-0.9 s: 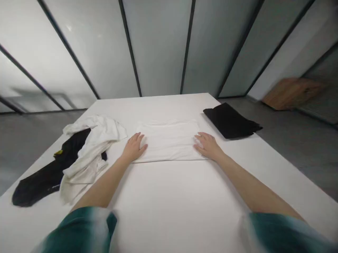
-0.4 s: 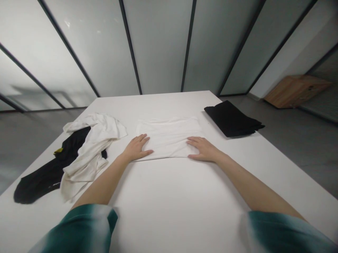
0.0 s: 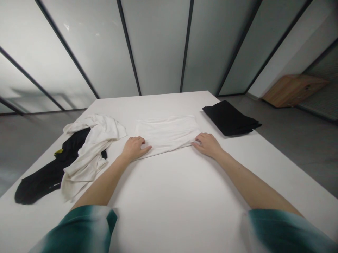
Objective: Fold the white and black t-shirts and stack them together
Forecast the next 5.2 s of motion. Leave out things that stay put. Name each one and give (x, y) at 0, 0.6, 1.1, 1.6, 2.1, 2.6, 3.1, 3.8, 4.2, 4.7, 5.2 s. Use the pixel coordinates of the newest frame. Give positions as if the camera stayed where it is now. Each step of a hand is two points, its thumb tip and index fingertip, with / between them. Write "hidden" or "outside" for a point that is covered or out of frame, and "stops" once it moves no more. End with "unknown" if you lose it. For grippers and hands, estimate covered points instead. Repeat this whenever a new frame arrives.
white t-shirt: (168, 134) (169, 129) (169, 130) (169, 130) (163, 133) (169, 137) (172, 137) (171, 113) (172, 124) (169, 130) (169, 130)
left hand: (151, 147)/(145, 145) (143, 145)/(144, 146) (146, 144)/(145, 136) (145, 144)/(145, 137) (155, 147)/(154, 145) (151, 127)/(149, 125) (157, 126)/(155, 124) (149, 90)/(150, 94) (147, 127)/(148, 124) (158, 141)/(156, 134) (157, 144)/(158, 144)
right hand: (193, 143)/(195, 142) (200, 142)/(200, 143) (201, 140)/(195, 136) (189, 148)/(184, 142) (188, 133)/(187, 129) (188, 131)/(192, 134) (191, 135)/(193, 130) (201, 96)/(200, 97) (198, 128)/(197, 127) (182, 140)/(180, 133) (183, 140)/(182, 133)

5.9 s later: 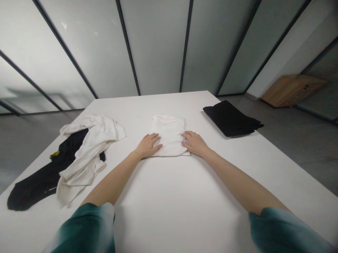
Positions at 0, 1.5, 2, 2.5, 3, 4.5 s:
left hand: (162, 146)/(162, 139) (164, 158)/(166, 142) (158, 142)/(163, 140) (157, 139)/(160, 141) (157, 139)/(159, 136) (156, 141)/(155, 132)
right hand: (183, 143)/(181, 135) (188, 135)/(186, 137) (187, 135)/(186, 138) (185, 145)/(181, 142) (187, 139)/(184, 136) (185, 139)/(192, 131)

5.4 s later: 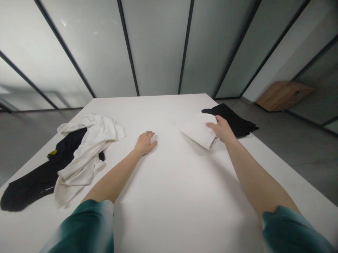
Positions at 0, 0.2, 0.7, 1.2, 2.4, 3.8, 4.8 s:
white t-shirt: (201, 131) (220, 111) (228, 114) (228, 115) stops
left hand: (155, 142)/(155, 134) (155, 142)/(155, 135) (156, 142)/(155, 135) (156, 142)/(155, 136) (153, 140)/(152, 134) (152, 140)/(151, 134) (124, 132)/(125, 130)
right hand: (206, 124)/(209, 120) (228, 104)/(231, 101) (229, 121)/(228, 119) (227, 122)/(229, 122) (182, 138)/(180, 133) stops

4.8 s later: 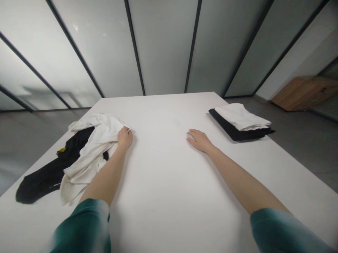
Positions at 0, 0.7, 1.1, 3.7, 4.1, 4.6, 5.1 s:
white t-shirt: (96, 147) (107, 147) (106, 146) (179, 143) (175, 146) (173, 149) (171, 146)
left hand: (129, 131)/(129, 130) (151, 136)/(152, 135) (150, 128)/(151, 129) (162, 142)/(164, 140) (164, 148)/(170, 138) (164, 149)/(159, 134) (139, 131)/(128, 124)
right hand: (188, 139)/(186, 134) (183, 138)/(181, 133) (141, 134)/(140, 128) (220, 125)/(217, 124) (187, 139)/(187, 129) (187, 137)/(185, 137) (215, 127)/(222, 119)

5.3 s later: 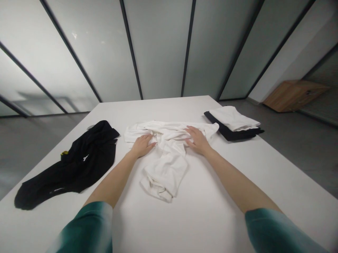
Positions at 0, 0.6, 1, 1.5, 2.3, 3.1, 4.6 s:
left hand: (154, 142)/(153, 135) (153, 141)/(153, 134) (148, 135)/(144, 140) (149, 140)/(152, 137) (150, 144)/(151, 138) (157, 136)/(150, 132) (147, 135)/(146, 133)
right hand: (187, 139)/(185, 131) (186, 141)/(185, 132) (190, 134)/(189, 136) (188, 138)/(186, 135) (189, 137)/(188, 135) (179, 131)/(183, 127) (189, 130)/(188, 129)

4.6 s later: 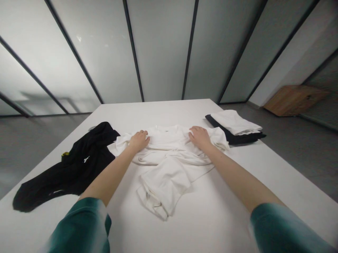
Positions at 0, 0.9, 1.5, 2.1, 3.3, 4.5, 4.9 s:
left hand: (148, 137)/(147, 135) (147, 117)/(144, 113) (155, 142)/(148, 134) (149, 144)/(147, 134) (157, 146)/(156, 139) stops
right hand: (190, 133)/(189, 132) (187, 115)/(188, 110) (187, 142)/(189, 135) (190, 142)/(190, 138) (228, 117)/(224, 116) (182, 124)/(181, 125) (197, 131)/(195, 133)

